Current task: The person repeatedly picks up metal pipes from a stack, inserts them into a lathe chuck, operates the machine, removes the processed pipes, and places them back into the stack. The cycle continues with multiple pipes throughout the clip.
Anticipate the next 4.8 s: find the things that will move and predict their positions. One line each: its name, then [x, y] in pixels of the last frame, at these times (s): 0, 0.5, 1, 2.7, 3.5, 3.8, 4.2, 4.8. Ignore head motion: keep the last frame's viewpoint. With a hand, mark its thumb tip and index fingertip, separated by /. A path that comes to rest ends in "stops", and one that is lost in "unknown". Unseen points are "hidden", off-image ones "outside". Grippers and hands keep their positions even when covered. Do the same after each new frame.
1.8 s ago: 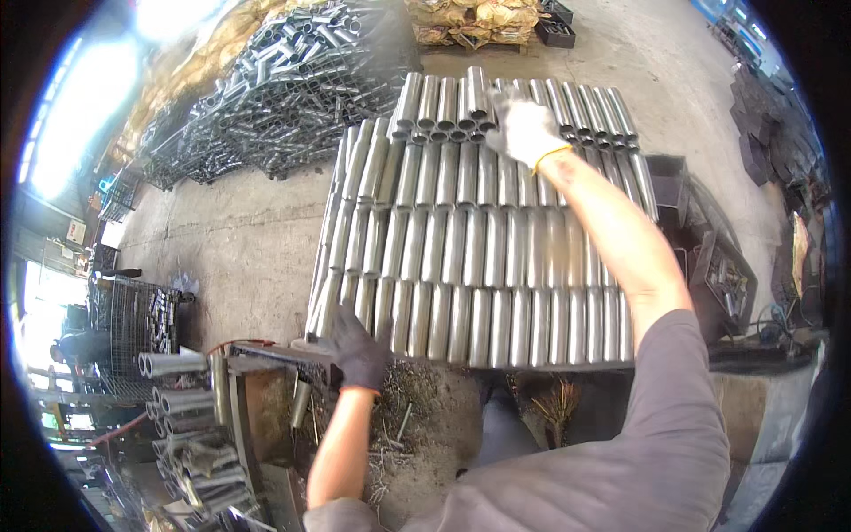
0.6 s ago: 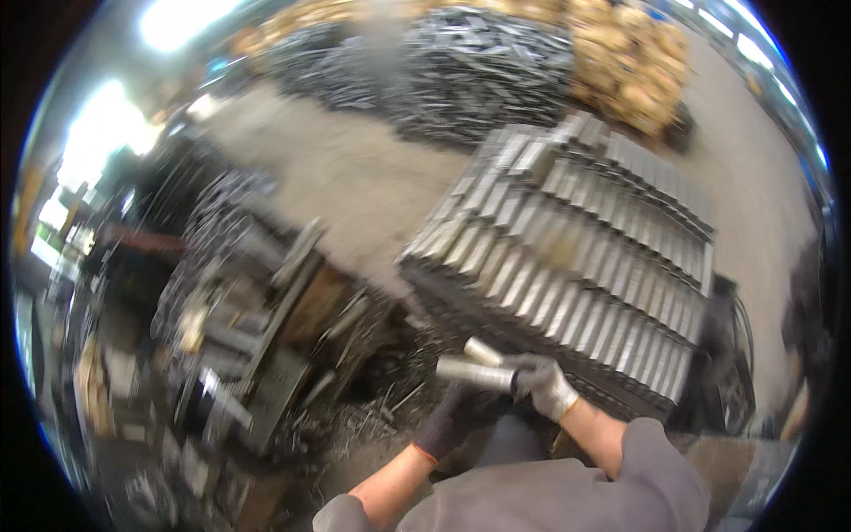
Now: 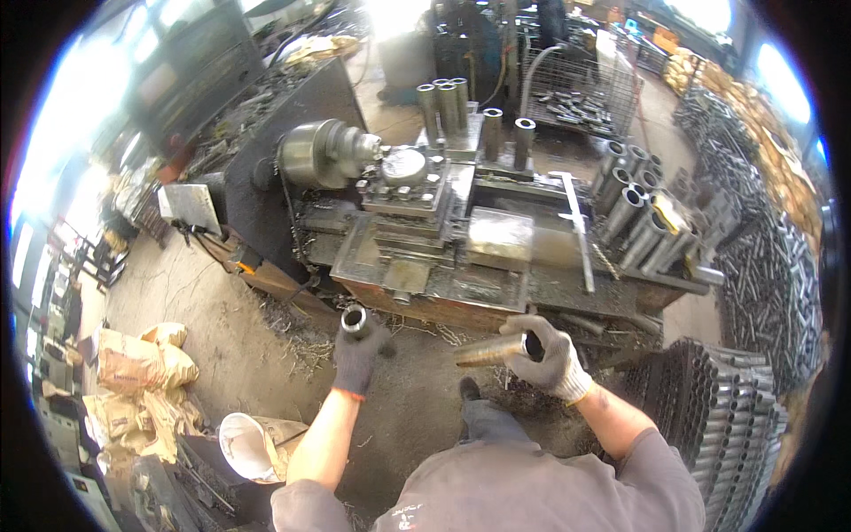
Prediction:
steel pipe: [355, 326] [349, 226] [350, 223] [350, 223] [350, 223] [346, 197] [373, 118] [410, 157]
steel pipe: [495, 350] [448, 89] [444, 112] stops
steel pipe: [378, 150] [378, 150] [378, 150] [409, 162] [443, 166] [392, 130] [392, 130] hidden
left hand: [386, 335]/[376, 324] [376, 248]/[373, 236] [263, 296]/[270, 294] [391, 164]/[391, 148] [369, 223]/[365, 203] [367, 222]/[366, 218] [350, 166]/[343, 150] [253, 292]/[264, 299]
right hand: [514, 360]/[513, 328] [461, 88]/[478, 71] [456, 104]/[463, 79] [410, 168]/[423, 168] [458, 158]/[463, 150] [389, 129]/[386, 116] [421, 123]/[419, 114] [456, 180]/[464, 175]

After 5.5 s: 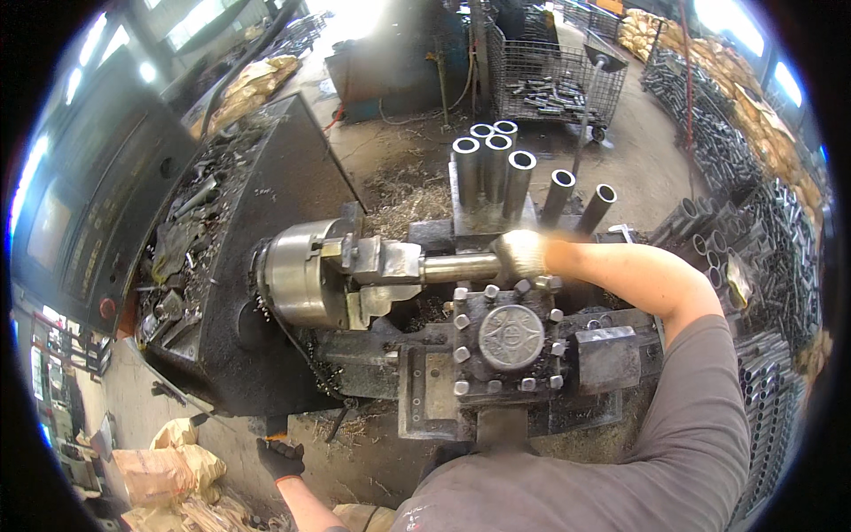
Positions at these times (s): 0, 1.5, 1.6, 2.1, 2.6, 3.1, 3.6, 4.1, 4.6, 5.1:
steel pipe: [459, 267] [427, 269] [427, 269] [427, 269] [427, 269] hidden hidden hidden hidden hidden
steel pipe: hidden [527, 226] [565, 227] [618, 393] [458, 482] [418, 527] outside hidden hidden hidden
left hand: [254, 440]/[271, 448] [262, 435]/[272, 436] [250, 436]/[250, 436] [147, 264]/[119, 248] [446, 492]/[430, 466] outside outside outside outside outside
right hand: [503, 286]/[497, 265] [543, 251]/[547, 214] [579, 255]/[587, 217] [602, 419]/[610, 384] [476, 494]/[467, 469] [448, 527]/[434, 510] outside outside unknown

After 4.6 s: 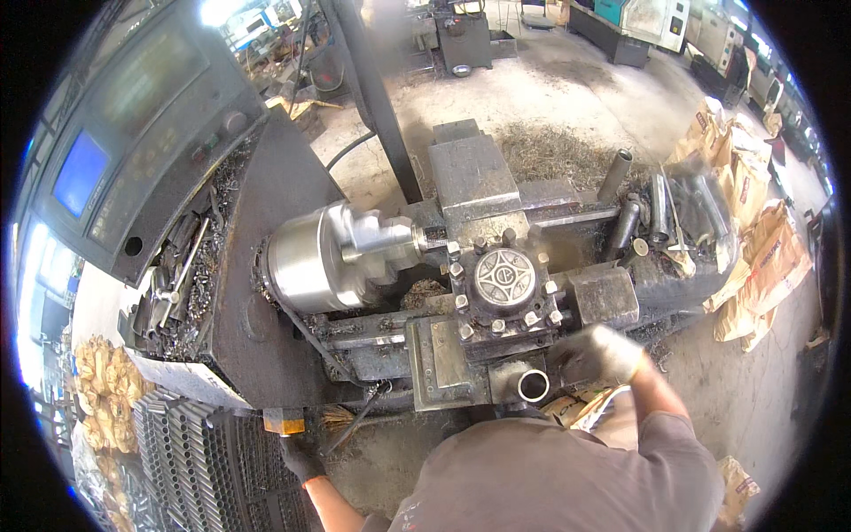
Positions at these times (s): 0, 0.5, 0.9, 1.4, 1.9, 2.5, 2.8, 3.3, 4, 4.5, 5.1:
steel pipe: [527, 387] [527, 387] [527, 387] [527, 387] [527, 387] [527, 387] [527, 387] [500, 377] [442, 237] [423, 236] [423, 236]
steel pipe: [418, 238] [418, 238] [418, 238] [431, 234] [448, 234] [671, 307] [631, 426] hidden hidden hidden hidden
left hand: [288, 435]/[289, 428] [362, 434]/[361, 431] [366, 417]/[364, 411] [424, 298]/[409, 261] [432, 250]/[420, 217] [423, 250]/[415, 223] [420, 247]/[416, 216] [369, 205]/[351, 188] [292, 438]/[296, 427] [287, 434]/[295, 434] [254, 406]/[232, 405]
right hand: [561, 368]/[550, 348] [514, 166]/[507, 158] [458, 213]/[447, 202] [448, 241]/[449, 235] [472, 239]/[477, 234] [648, 335]/[656, 316] [642, 398]/[650, 386] [518, 382]/[505, 352] [469, 241]/[460, 227] [500, 205]/[489, 180] [563, 102]/[563, 90]

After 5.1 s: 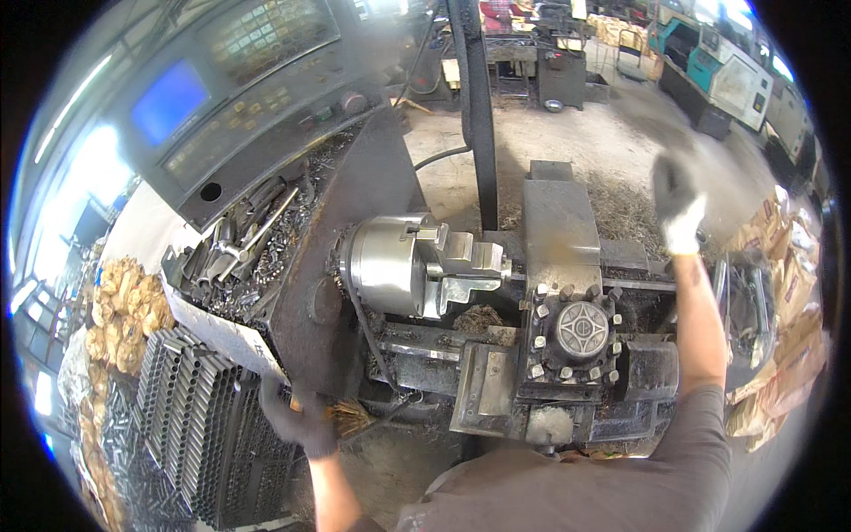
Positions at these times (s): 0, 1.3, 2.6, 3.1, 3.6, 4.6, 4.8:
left hand: [292, 383]/[268, 375] outside outside unknown
right hand: [662, 174]/[664, 163] [459, 445]/[458, 440] outside unknown

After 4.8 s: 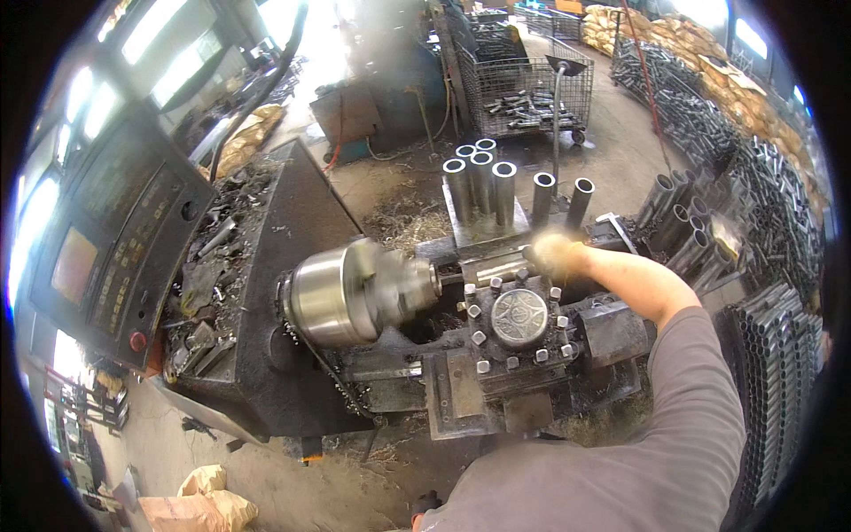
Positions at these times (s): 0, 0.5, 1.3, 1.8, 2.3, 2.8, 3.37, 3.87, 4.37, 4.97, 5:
steel pipe: [503, 266] [511, 267] [511, 267] [511, 267] [559, 212] [557, 423] [538, 420] outside outside hidden hidden
steel pipe: [504, 194] [509, 204] [468, 273] [438, 277] [438, 277] [438, 277] [438, 277] hidden hidden hidden hidden
left hand: [444, 499]/[435, 496] [441, 485]/[438, 484] [294, 469]/[312, 470] [298, 464]/[312, 464] [244, 421]/[225, 416] [184, 313]/[152, 300] outside outside outside outside outside
right hand: [537, 271]/[541, 263] [519, 193]/[517, 186] [503, 286]/[499, 271] [467, 264]/[450, 230] [554, 222]/[561, 204] [547, 443]/[545, 412] [522, 425]/[525, 404] outside outside unknown

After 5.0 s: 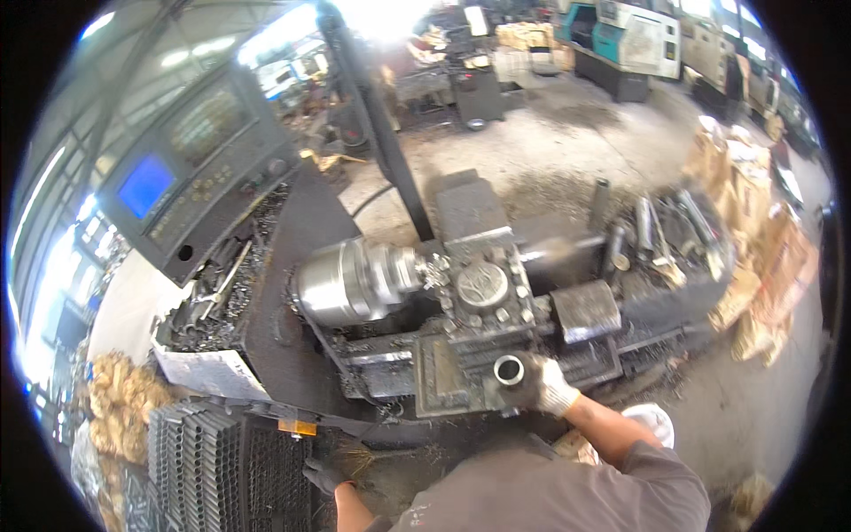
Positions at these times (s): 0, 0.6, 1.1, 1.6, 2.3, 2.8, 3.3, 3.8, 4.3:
steel pipe: [423, 270] [423, 270] [423, 270] [423, 270] [423, 270] [423, 270] [425, 258] [486, 229] [652, 395]
left hand: [307, 460]/[306, 461] [328, 442]/[328, 444] [417, 488]/[413, 492] [412, 471]/[415, 470] [428, 501]/[424, 502] [414, 477]/[411, 477] [412, 353]/[400, 328] [428, 267]/[423, 249] [464, 235]/[459, 220]
right hand: [495, 388]/[507, 360] [448, 269]/[451, 251] [439, 267]/[442, 259] [447, 245]/[449, 256] [526, 223]/[531, 224] [450, 253]/[453, 255] [447, 273]/[449, 271] [515, 250]/[515, 243] [651, 395]/[656, 387]

